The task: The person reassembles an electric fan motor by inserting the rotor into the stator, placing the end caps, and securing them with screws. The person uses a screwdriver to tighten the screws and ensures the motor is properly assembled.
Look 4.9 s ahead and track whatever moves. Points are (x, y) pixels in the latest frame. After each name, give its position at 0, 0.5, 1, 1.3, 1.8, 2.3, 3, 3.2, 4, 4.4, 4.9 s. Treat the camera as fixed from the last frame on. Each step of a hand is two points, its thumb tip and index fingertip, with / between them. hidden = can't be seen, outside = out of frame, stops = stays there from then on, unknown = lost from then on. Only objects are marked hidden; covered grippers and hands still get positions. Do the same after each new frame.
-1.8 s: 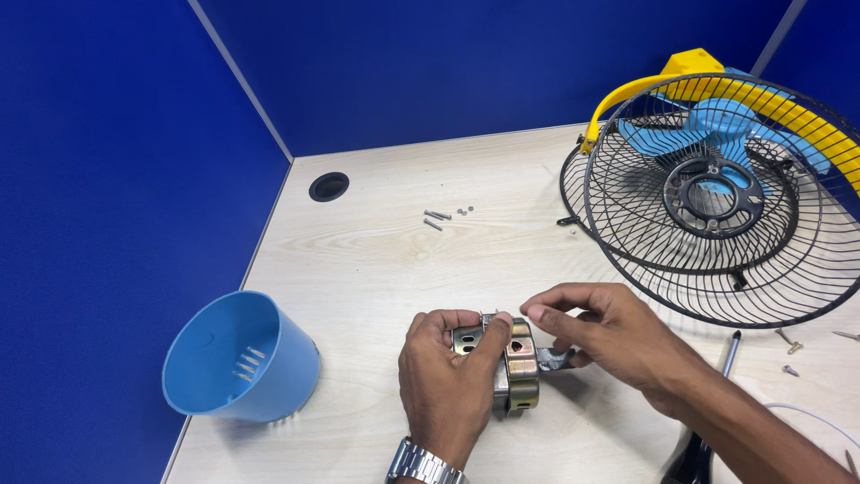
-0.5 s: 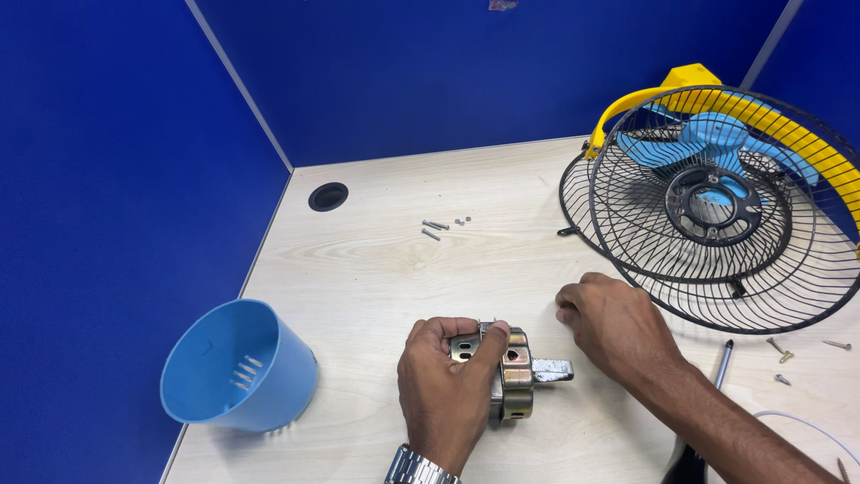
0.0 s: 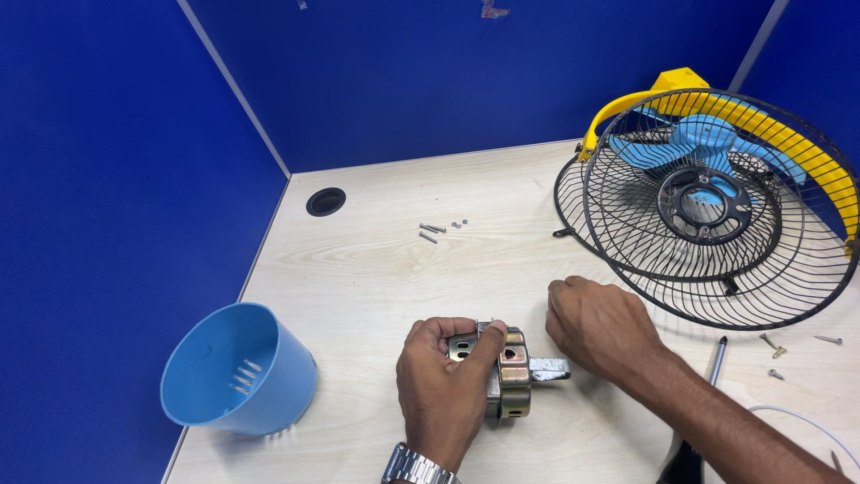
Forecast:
left hand: (499, 322)/(472, 335) (502, 329)/(484, 332) (501, 328)/(486, 332) (504, 328)/(486, 334) (504, 330)/(486, 335) (504, 328)/(483, 332) (503, 328)/(484, 331) (503, 330)/(482, 331) (505, 326)/(484, 344) stops
right hand: (553, 312)/(569, 314) (527, 336)/(519, 340) (524, 335)/(515, 332) (516, 330)/(519, 332) (539, 342)/(517, 336) (550, 337)/(523, 333) (510, 330)/(521, 329) (509, 329)/(520, 330) (514, 326)/(518, 340) stops

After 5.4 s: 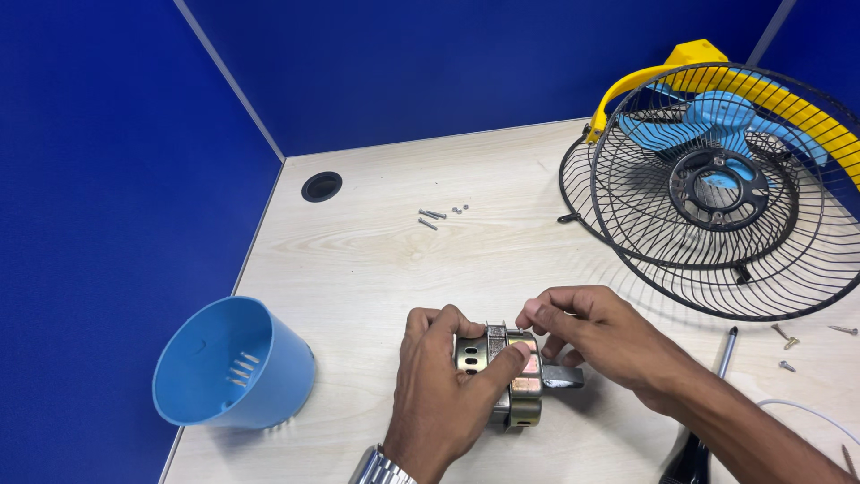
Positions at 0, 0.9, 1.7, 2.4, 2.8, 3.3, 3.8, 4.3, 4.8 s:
metal fan motor: (500, 376) (501, 378) (496, 383) (486, 388) (487, 385) (488, 386) stops
left hand: (524, 349)/(479, 344) (509, 334)/(490, 350) (504, 340)/(476, 332) (485, 344)/(478, 347) (488, 346)/(478, 346) (490, 345)/(482, 343) (495, 344)/(486, 350) stops
right hand: (524, 305)/(521, 336) (533, 330)/(532, 331) (527, 332)/(538, 339) (502, 316)/(512, 346) (496, 319)/(509, 344) (501, 329)/(515, 340) (505, 333)/(518, 317) (506, 332)/(522, 309) (503, 324)/(519, 310)

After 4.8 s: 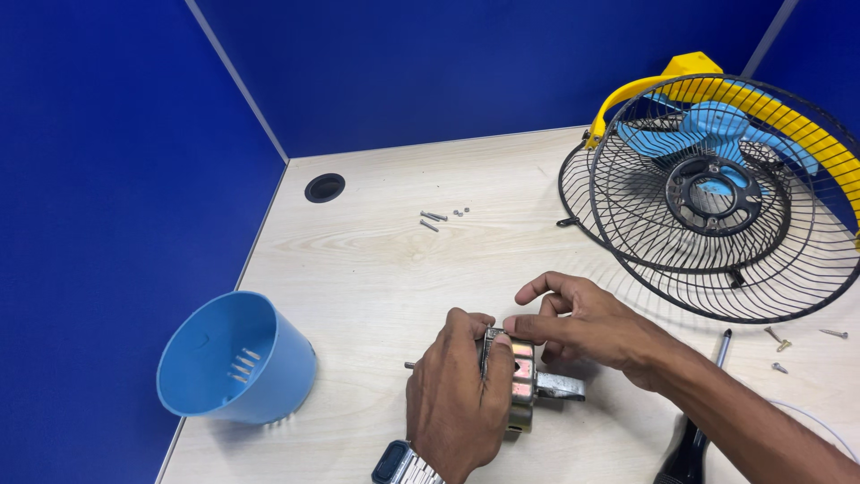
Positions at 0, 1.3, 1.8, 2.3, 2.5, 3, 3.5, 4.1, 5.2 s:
metal fan motor: (496, 380) (511, 384) (513, 386) (509, 383) (511, 382) (513, 380) (510, 342) (495, 332) (502, 347)
left hand: (503, 336)/(489, 337) (517, 351)/(496, 329) (516, 351)/(503, 337) (513, 347)/(499, 333) (519, 347)/(502, 330) (510, 384)/(452, 360) (508, 386)/(464, 314) (502, 348)/(479, 299) (490, 320)/(491, 302)
right hand: (505, 321)/(520, 309) (532, 330)/(528, 329) (531, 323)/(522, 324) (531, 328)/(524, 324) (531, 322)/(530, 330) (549, 325)/(550, 368) (537, 389)/(537, 303) (515, 390)/(515, 288) (523, 314)/(515, 304)

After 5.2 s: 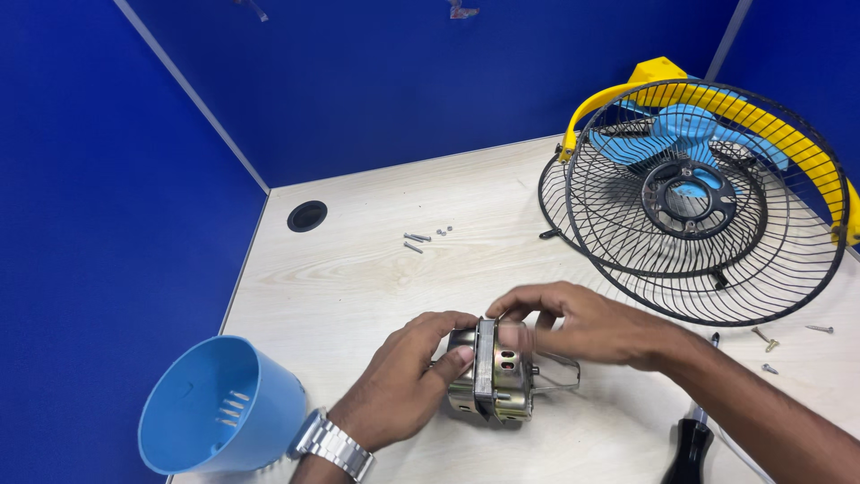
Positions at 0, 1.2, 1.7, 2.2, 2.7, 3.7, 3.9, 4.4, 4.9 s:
long silver bolt: (413, 247) (412, 320) (418, 318) (426, 315) (434, 312) (440, 315) hidden hidden hidden
left hand: (471, 346)/(474, 325) (413, 302)/(412, 301) (455, 301)/(426, 295) (416, 312)/(405, 300) (465, 322)/(472, 324) (471, 323)/(468, 313) (469, 324)/(464, 309) (480, 324)/(475, 301) (509, 342)/(468, 314)
right hand: (503, 338)/(499, 324) (569, 275)/(528, 314) (575, 284)/(525, 323) (580, 288)/(535, 325) (532, 400)/(511, 332) (530, 399)/(506, 327) (528, 398)/(505, 325) (522, 393)/(509, 324) (490, 283)/(477, 266)

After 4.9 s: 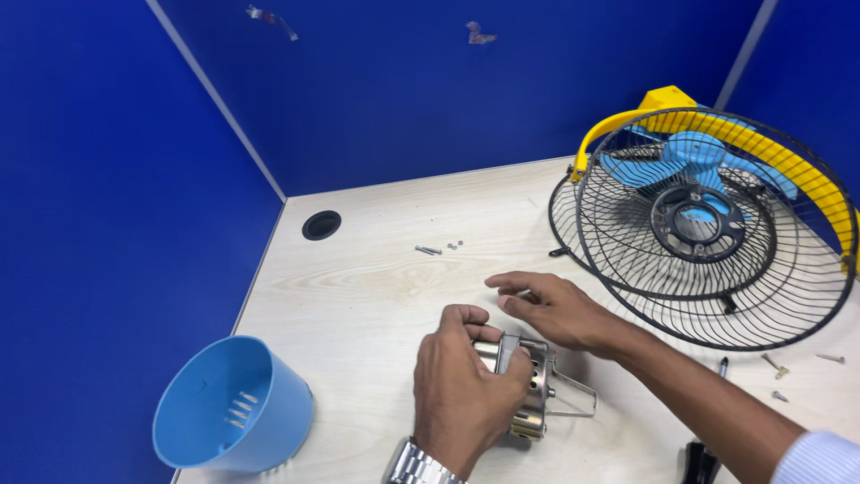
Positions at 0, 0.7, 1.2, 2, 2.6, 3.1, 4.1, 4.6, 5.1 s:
metal fan motor: (509, 386) (506, 390) (508, 401) (511, 400) (511, 401) (514, 402) stops
small hex nut: (454, 247) hidden hidden (532, 349) (519, 353) (523, 357) hidden hidden hidden
left hand: (522, 359)/(482, 331) (503, 354)/(483, 345) (500, 362)/(483, 350) (502, 356)/(484, 344) (505, 352)/(493, 344) (509, 356)/(491, 355) (514, 359)/(508, 363) stops
right hand: (504, 302)/(490, 285) (506, 297)/(513, 298) (558, 336)/(557, 333) (539, 355)/(542, 349) (527, 357)/(512, 341) (527, 359)/(527, 352) (539, 357)/(518, 352) (519, 353)/(525, 357) (525, 345)/(531, 357)

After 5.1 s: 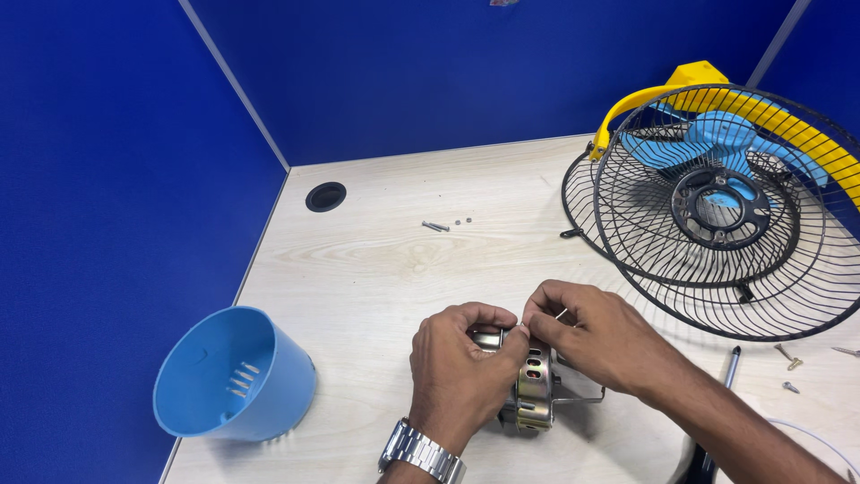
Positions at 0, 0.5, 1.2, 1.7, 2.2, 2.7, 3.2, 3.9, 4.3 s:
metal fan motor: (516, 379) (515, 380) (517, 381) (518, 383) (513, 384) (520, 390) (502, 390) (562, 340) (561, 334)
small hex nut: hidden hidden hidden (534, 332) (532, 335) (530, 338) (526, 329) (520, 314) (517, 320)
left hand: (523, 336)/(508, 334) (526, 337)/(513, 336) (521, 333)/(496, 341) (519, 336)/(500, 343) (515, 338)/(494, 348) (520, 338)/(495, 342) (481, 343)/(463, 353) (507, 327)/(507, 329) (511, 333)/(508, 322)
right hand: (529, 317)/(534, 329) (534, 312)/(525, 331) (539, 332)/(558, 339) (542, 344)/(551, 347) (532, 325)/(547, 337) (539, 330)/(533, 347) (526, 419)/(530, 330) (566, 403)/(556, 291) (544, 391)/(541, 284)

